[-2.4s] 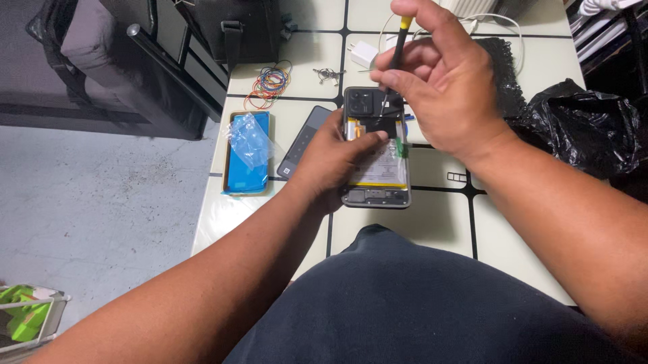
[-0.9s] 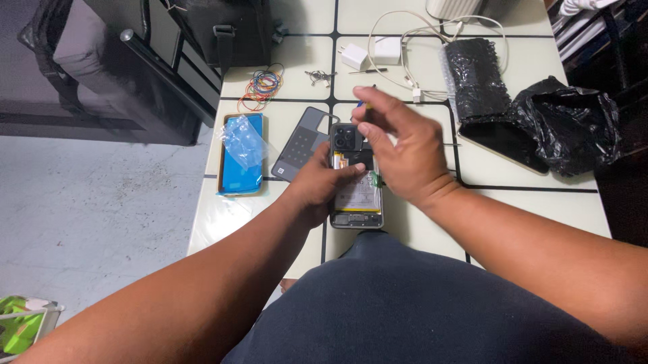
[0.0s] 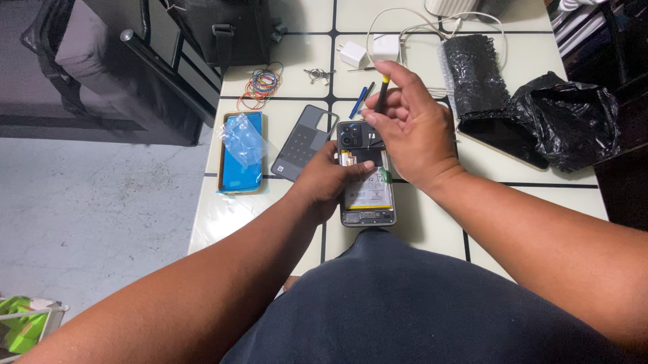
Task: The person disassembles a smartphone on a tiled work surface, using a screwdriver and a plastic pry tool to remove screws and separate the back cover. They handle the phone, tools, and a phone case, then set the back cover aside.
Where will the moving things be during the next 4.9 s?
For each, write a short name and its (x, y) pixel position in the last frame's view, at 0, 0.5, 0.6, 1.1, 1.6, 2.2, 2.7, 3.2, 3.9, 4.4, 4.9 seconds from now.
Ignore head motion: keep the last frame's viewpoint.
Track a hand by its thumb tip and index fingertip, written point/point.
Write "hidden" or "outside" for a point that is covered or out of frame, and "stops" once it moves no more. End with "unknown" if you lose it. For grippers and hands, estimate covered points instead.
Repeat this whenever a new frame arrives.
opened smartphone with exposed battery: (366, 174) (365, 168) (365, 166) (365, 168) (367, 171) (368, 172) (371, 173) (369, 171) (367, 153) (377, 154) (386, 154)
black screwdriver with yellow cap: (381, 104) (386, 104) (387, 106) (416, 78) (406, 89) (402, 91) (401, 90) (398, 87) (400, 62) (406, 59) (427, 63)
left hand: (370, 164)/(359, 148) (370, 159)/(358, 140) (370, 159)/(359, 141) (371, 161)/(360, 141) (372, 162)/(361, 143) (374, 163)/(364, 144) (377, 162)/(368, 143) (373, 162)/(364, 143) (372, 143)/(364, 125) (382, 145)/(375, 126) (390, 144)/(385, 123)
right hand: (370, 119)/(381, 65) (391, 109)/(410, 59) (393, 109)/(412, 62) (413, 84)/(433, 35) (401, 93)/(415, 45) (396, 95)/(405, 50) (385, 94)/(391, 53) (389, 85)/(391, 49) (385, 64)/(395, 17) (391, 63)/(391, 22) (413, 61)/(431, 21)

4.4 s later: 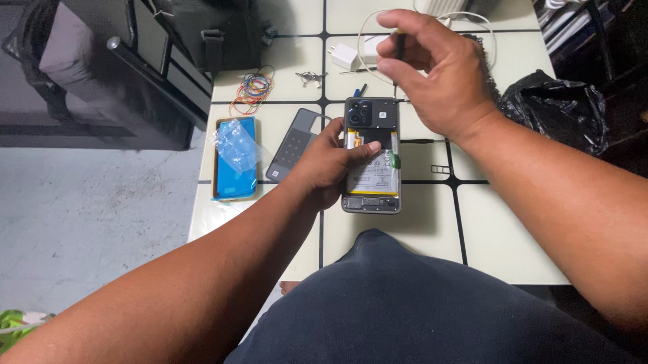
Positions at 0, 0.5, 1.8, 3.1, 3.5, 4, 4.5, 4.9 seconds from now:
opened smartphone with exposed battery: (372, 155) (381, 154) (377, 160) (375, 164) (372, 171) stops
black screwdriver with yellow cap: (398, 59) (419, 62) (417, 60) (405, 74) (391, 85) (389, 77) stops
left hand: (377, 145)/(369, 127) (385, 144)/(379, 124) (383, 151)/(373, 129) (380, 154)/(370, 135) (377, 159)/(368, 142) stops
right hand: (384, 63)/(382, 22) (405, 61)/(422, 20) (404, 72)/(418, 12) (392, 81)/(402, 30) (381, 87)/(378, 48) (387, 72)/(382, 40) (386, 62)/(384, 33) (391, 67)/(389, 35)

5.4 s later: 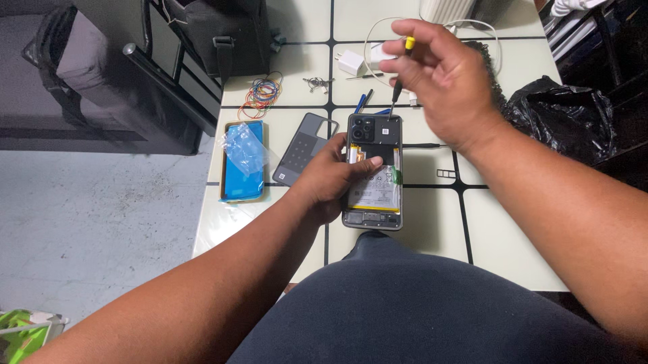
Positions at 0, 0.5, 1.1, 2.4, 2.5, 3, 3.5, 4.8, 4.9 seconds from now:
opened smartphone with exposed battery: (374, 171) (376, 169) (375, 168) (373, 161) (375, 159) (378, 151) (379, 149) (374, 153) (371, 152)
black screwdriver with yellow cap: (400, 77) (401, 74) (405, 70) (415, 56) (413, 50) (422, 46) (430, 45) (425, 86) (427, 103)
left hand: (379, 160)/(371, 142) (382, 158)/(371, 140) (380, 158)/(370, 137) (380, 153)/(369, 130) (381, 152)/(370, 128) (385, 148)/(373, 117) (383, 146)/(371, 113) (370, 129)/(371, 122) (366, 123)/(369, 119)
right hand: (402, 69)/(399, 37) (387, 71)/(395, 35) (393, 51)/(397, 27) (416, 50)/(419, 4) (414, 42)/(423, 3) (430, 33)/(442, 4) (437, 25)/(453, 2) (411, 81)/(439, 55) (408, 100)/(428, 83)

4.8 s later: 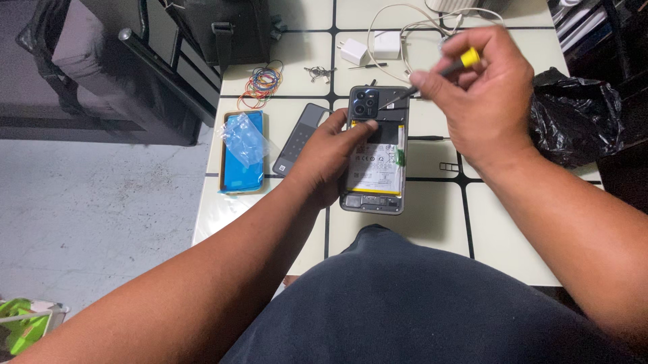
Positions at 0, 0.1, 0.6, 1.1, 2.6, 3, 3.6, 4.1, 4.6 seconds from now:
black screwdriver with yellow cap: (428, 82) (431, 99) (410, 139) (400, 143) (393, 155) stops
left hand: (372, 125)/(373, 118) (368, 119)/(371, 115) (377, 129)/(370, 122) (374, 136)/(370, 127) (366, 130)/(369, 113) (367, 126)/(367, 117) (369, 129)/(364, 123) (369, 130)/(362, 131) (369, 130)/(363, 130)
right hand: (415, 77)/(443, 50) (411, 95)/(431, 79) (392, 142)/(389, 128) (384, 145)/(380, 134) (373, 146)/(377, 141) (373, 142)/(379, 139) (373, 142)/(382, 142) stops

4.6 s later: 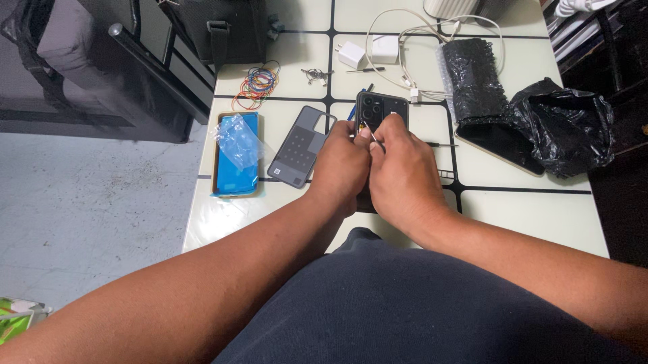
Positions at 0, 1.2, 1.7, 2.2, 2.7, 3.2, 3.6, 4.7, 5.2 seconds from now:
opened smartphone with exposed battery: (382, 152) (383, 142) (383, 145) (381, 149) (358, 162) (329, 164) (332, 164) (331, 163) (265, 152)
black screwdriver with yellow cap: (389, 157) (395, 133) (393, 133) (398, 132) (410, 162) (440, 204) stops
left hand: (366, 130)/(360, 130) (364, 124)/(371, 119) (364, 125)/(369, 121) (366, 126)/(367, 125) (343, 141)/(345, 140) (312, 146)/(316, 147) (315, 146)/(319, 145) (311, 146)/(317, 147) (243, 141)/(249, 140)
right hand: (373, 142)/(381, 143) (382, 124)/(392, 122) (380, 126)/(391, 121) (385, 126)/(395, 121) (399, 159)/(407, 152) (427, 201)/(435, 193) (472, 168)/(480, 165) (483, 158)/(488, 161) (481, 156)/(492, 149)

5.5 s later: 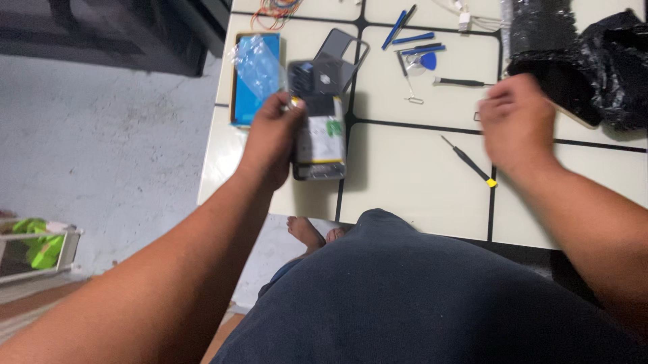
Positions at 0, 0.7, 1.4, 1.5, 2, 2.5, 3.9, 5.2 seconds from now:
opened smartphone with exposed battery: (317, 119) (362, 134) (340, 135) (346, 136) (375, 125) (378, 129) (302, 140) (331, 147)
left hand: (301, 101)/(302, 102) (358, 117)/(354, 114) (338, 120)/(332, 116) (346, 119)/(339, 116) (371, 108)/(367, 102) (377, 112)/(371, 106) (292, 128)/(289, 123) (327, 132)/(322, 128)
right hand: (480, 103)/(488, 98) (408, 136)/(405, 133) (445, 140)/(447, 124) (443, 129)/(446, 118) (415, 105)/(408, 97) (413, 108)/(413, 106) (423, 102)/(397, 90) (412, 129)/(389, 124)

